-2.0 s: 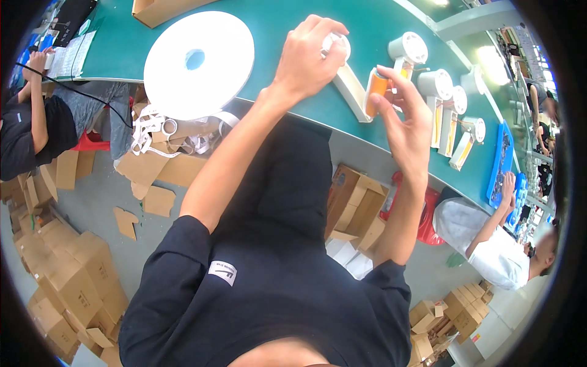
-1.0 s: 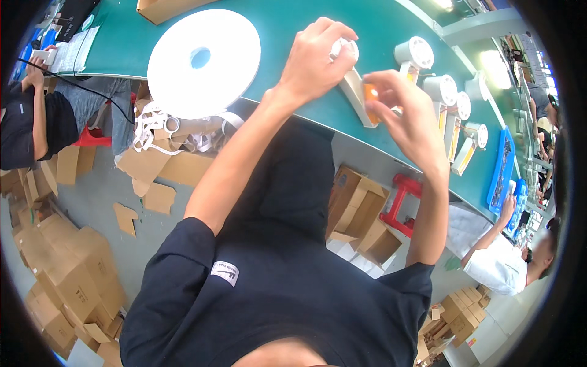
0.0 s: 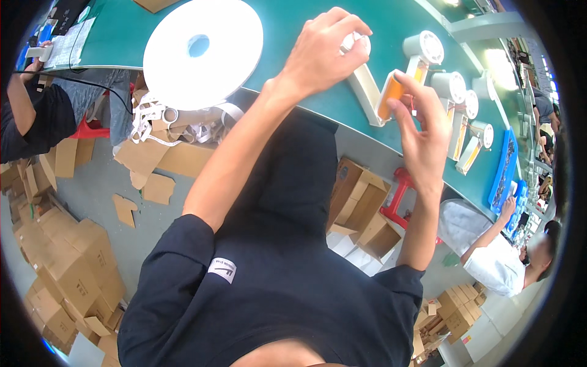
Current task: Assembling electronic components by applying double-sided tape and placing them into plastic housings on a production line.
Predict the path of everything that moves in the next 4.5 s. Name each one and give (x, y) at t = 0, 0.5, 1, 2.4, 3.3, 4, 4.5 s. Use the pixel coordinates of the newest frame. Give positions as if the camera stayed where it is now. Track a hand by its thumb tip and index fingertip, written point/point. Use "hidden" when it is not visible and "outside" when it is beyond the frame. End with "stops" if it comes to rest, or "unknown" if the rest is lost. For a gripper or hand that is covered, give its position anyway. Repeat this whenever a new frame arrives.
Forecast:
white plastic fan housing: (363, 81) (363, 81) (362, 82) (358, 87) (365, 88) (364, 84) (366, 97)
orange battery with wire: (390, 97) (388, 98) (375, 100) (362, 108) (369, 108) (368, 105) (373, 126)
left hand: (361, 41)/(365, 34) (365, 42)/(369, 35) (364, 43)/(368, 36) (361, 47)/(371, 41) (371, 61)/(381, 51) (370, 67)/(379, 57) (371, 68)/(380, 57)
right hand: (394, 105)/(397, 76) (390, 103)/(393, 74) (382, 94)/(372, 70) (367, 128)/(357, 82) (350, 120)/(365, 87) (347, 98)/(368, 93) (370, 102)/(372, 94)

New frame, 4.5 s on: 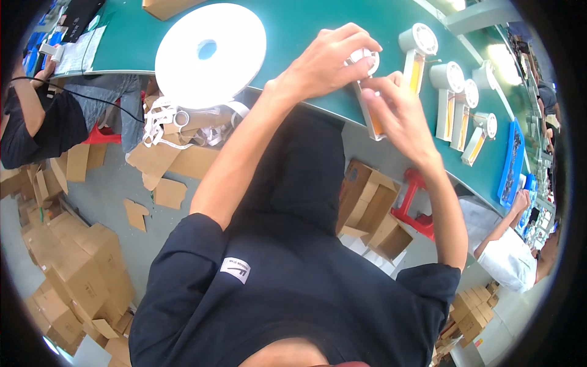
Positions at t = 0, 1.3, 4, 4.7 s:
white plastic fan housing: (366, 90) (343, 107) (252, 184) (267, 201)
orange battery with wire: (374, 117) (337, 147) hidden hidden
left hand: (368, 62)/(376, 51) (351, 131)/(355, 104) (226, 196)/(212, 193) (247, 209)/(245, 188)
right hand: (369, 94)/(371, 87) (340, 149)/(372, 129) (325, 201)/(336, 190) (342, 190)/(340, 185)

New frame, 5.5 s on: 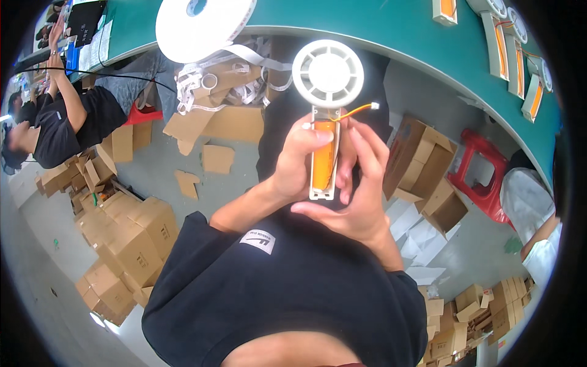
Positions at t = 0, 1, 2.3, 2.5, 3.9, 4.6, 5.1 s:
white plastic fan housing: (327, 112) (547, 108) hidden hidden hidden hidden hidden
orange battery with wire: (324, 156) hidden (545, 107) (545, 107) hidden hidden hidden
white double-sided tape roll: (204, 18) (204, 18) (204, 18) (204, 18) (204, 18) outside (197, 1)
orange battery with wire: hidden hidden hidden hidden (338, 38) (355, 104) (296, 75)
left hand: (321, 130)/(349, 124) (351, 104)/(355, 100) outside outside (367, 55)/(358, 34) (224, 52)/(207, 3) (268, 55)/(197, 17)
right hand: (293, 213)/(357, 130) (533, 138)/(534, 134) (551, 126)/(549, 128) (551, 129)/(550, 131) (322, 57)/(344, 28) (346, 102)/(345, 85) (281, 79)/(275, 63)

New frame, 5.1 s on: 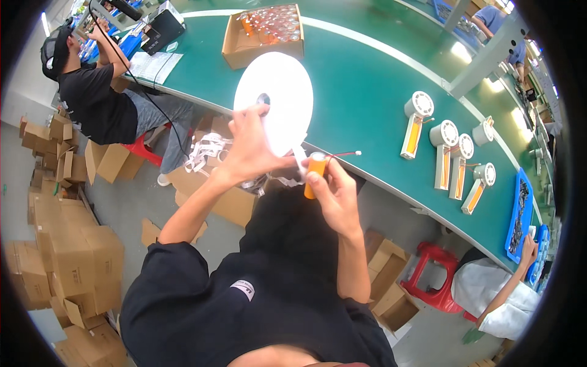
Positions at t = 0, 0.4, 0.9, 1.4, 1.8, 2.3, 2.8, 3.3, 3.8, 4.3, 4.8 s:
white double-sided tape roll: (273, 101) (279, 102) (264, 84) (294, 113) (308, 123) (308, 120) (320, 124) (320, 128) (324, 130) (319, 128) (323, 134)
orange battery with wire: (315, 176) (346, 176) (321, 206) (360, 184) (359, 178) (357, 176) (363, 171) (374, 164) (390, 181) (378, 188) (381, 181)
left hand: (293, 157)/(261, 108) (297, 162)/(272, 108) (281, 139)/(252, 89) (303, 173)/(289, 116) (313, 187)/(303, 128) (317, 186)/(309, 126) (341, 194)/(320, 127) (325, 187)/(319, 134) (340, 189)/(322, 132) (344, 196)/(314, 128) (352, 191)/(316, 134)
right hand: (307, 176)/(304, 165) (345, 173)/(337, 156) (315, 206)/(315, 187) (349, 183)/(365, 166) (348, 177)/(361, 163) (349, 171)/(360, 161) (357, 165)/(367, 160) (367, 158)/(376, 154) (396, 180)/(404, 181) (365, 187)/(379, 183) (368, 175)/(368, 170)

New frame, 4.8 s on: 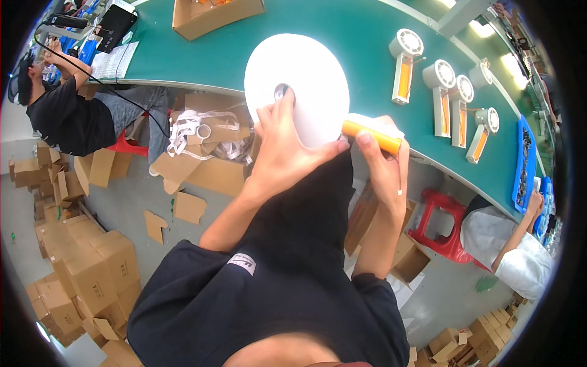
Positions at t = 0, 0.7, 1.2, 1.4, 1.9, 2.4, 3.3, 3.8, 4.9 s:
white double-sided tape roll: (296, 91) (303, 89) (308, 106) (308, 129) (235, 68) (232, 59) stops
orange battery with wire: (372, 136) (389, 154) (377, 197) (451, 151) (413, 40) (333, 10) (331, 20) (402, 60) (421, 109)
white plastic fan housing: outside outside outside outside outside outside outside (322, 26) (335, 77)
left hand: (340, 150)/(290, 92) (343, 153)/(300, 92) (339, 179)/(302, 111) (333, 206)/(310, 136) (255, 115)/(238, 69) outside outside (312, 8)/(304, 3) (335, 61)/(324, 43)
right hand: (355, 131)/(356, 125) (373, 134)/(375, 137) (342, 179)/(385, 147) (437, 95)/(453, 101) (446, 33)/(398, 42) (325, 3)/(323, 10) (326, 14)/(324, 24) (422, 64)/(393, 42) (431, 109)/(433, 99)

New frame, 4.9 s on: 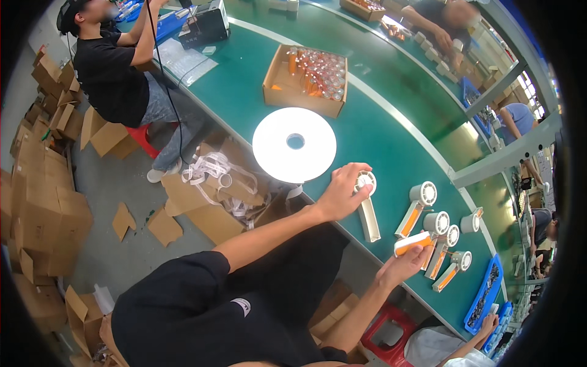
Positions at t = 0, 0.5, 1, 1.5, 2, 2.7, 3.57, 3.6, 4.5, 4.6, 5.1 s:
orange battery with wire: (413, 243) (404, 234) (383, 226) (379, 225) (369, 221) (368, 226) hidden hidden (361, 213) (364, 217) hidden
white plastic fan housing: (367, 204) (367, 202) (365, 205) (366, 205) (365, 204) (366, 208) (365, 196) (365, 195) (369, 202) (370, 204) (478, 274)
left hand: (369, 188)/(368, 169) (366, 181)/(366, 169) (365, 183)/(369, 169) (368, 185)/(371, 170) (366, 186)/(370, 170) (365, 185)/(369, 171) (357, 180)/(364, 168) (354, 179)/(362, 167) (362, 184)/(367, 171) (364, 185)/(370, 172) (360, 173)/(364, 166)
right hand: (420, 245)/(425, 237) (411, 234)/(423, 222) (382, 228)/(396, 210) (376, 224)/(388, 208) (369, 222)/(371, 204) (375, 238)/(365, 208) (350, 224)/(357, 204) (348, 222)/(353, 203) (353, 235)/(362, 217) (361, 237)/(369, 219) (465, 288)/(476, 281)

